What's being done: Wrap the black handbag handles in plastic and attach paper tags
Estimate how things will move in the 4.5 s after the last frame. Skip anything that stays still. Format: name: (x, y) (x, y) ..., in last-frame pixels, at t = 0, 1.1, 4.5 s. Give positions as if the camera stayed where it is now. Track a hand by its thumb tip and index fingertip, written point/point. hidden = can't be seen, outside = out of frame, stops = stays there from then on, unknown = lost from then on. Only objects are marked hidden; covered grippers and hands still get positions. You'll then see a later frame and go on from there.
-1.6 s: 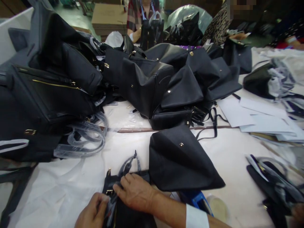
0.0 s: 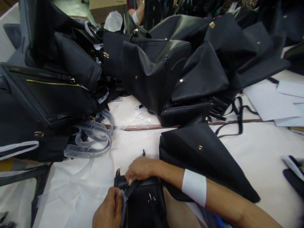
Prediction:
black handbag with gold zipper and buckles: (143, 204) (144, 202) (135, 202)
clear plastic strap sleeve: (127, 193) (133, 182) (87, 106)
left hand: (119, 193)/(120, 198) (128, 180)/(128, 185) unknown
right hand: (130, 185)/(131, 184) (134, 174)/(131, 174) (136, 161)/(138, 161)

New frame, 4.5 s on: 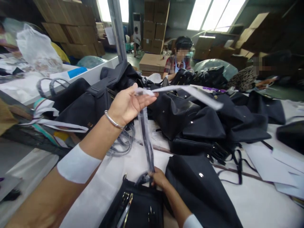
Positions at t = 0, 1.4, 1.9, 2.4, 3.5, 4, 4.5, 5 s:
black handbag with gold zipper and buckles: (137, 208) (133, 215) (134, 214) (134, 214) (133, 208) (135, 210) (135, 213) (137, 211)
clear plastic strap sleeve: (145, 120) (149, 149) (150, 150) (150, 151) (144, 143) (145, 144) (145, 145) (148, 147)
left hand: (136, 88)/(145, 93) (137, 185)/(140, 177) (137, 183)/(141, 176) (140, 179)/(142, 178) (143, 165)/(145, 166) (143, 166)/(141, 169) (139, 179)/(141, 172) (139, 178)/(140, 177)
right hand: (147, 171)/(147, 172) (143, 180)/(140, 187) (145, 182)/(141, 183) (143, 188)/(141, 188) (141, 178)/(140, 180) (145, 177)/(142, 178) (145, 179)/(143, 182) (143, 182)/(142, 182)

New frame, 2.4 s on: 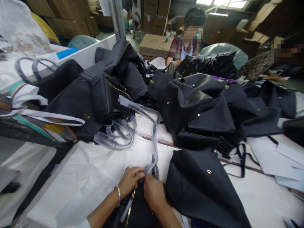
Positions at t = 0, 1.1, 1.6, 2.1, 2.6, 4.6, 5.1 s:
black handbag with gold zipper and buckles: (139, 209) (138, 205) (140, 206) (140, 208) (141, 205) hidden (160, 186)
clear plastic strap sleeve: (154, 144) (148, 137) (148, 137) (149, 138) (152, 140) (156, 137) (152, 142)
left hand: (144, 174)/(145, 172) (147, 161)/(149, 161) (147, 161)/(145, 164) (143, 173)/(144, 166) (142, 173)/(144, 171) unknown
right hand: (148, 182)/(144, 181) (145, 173)/(144, 175) (149, 171)/(145, 172) (149, 173)/(147, 176) (147, 176)/(145, 176) (159, 165)/(151, 167) unknown

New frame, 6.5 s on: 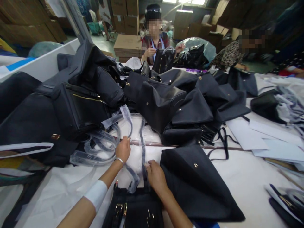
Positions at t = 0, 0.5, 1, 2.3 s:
black handbag with gold zipper and buckles: (135, 209) (133, 201) (135, 203) (131, 201)
clear plastic strap sleeve: (129, 149) (141, 147) (140, 145) (144, 148)
left hand: (129, 140)/(130, 140) (141, 149)/(143, 151) (145, 164)/(146, 169) (150, 162)/(151, 169)
right hand: (147, 168)/(146, 166) (142, 175)/(138, 176) (143, 182)/(141, 173) unknown

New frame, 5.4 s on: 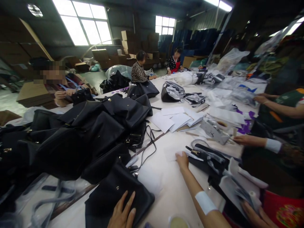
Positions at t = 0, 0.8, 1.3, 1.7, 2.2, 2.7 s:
right hand: (175, 151)/(176, 151) outside unknown

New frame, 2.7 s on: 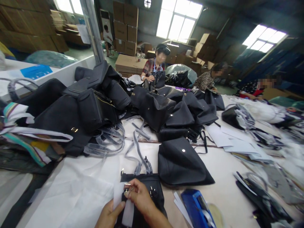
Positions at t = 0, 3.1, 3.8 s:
black handbag with gold zipper and buckles: (142, 201) (143, 208) (135, 211)
small white tissue paper sheet: (120, 195) (116, 188) (115, 196)
left hand: (126, 201)/(130, 196) (127, 190)/(129, 183) (119, 192)/(122, 182)
right hand: (124, 194)/(127, 189) (151, 178)/(150, 172) (125, 183)/(123, 182)

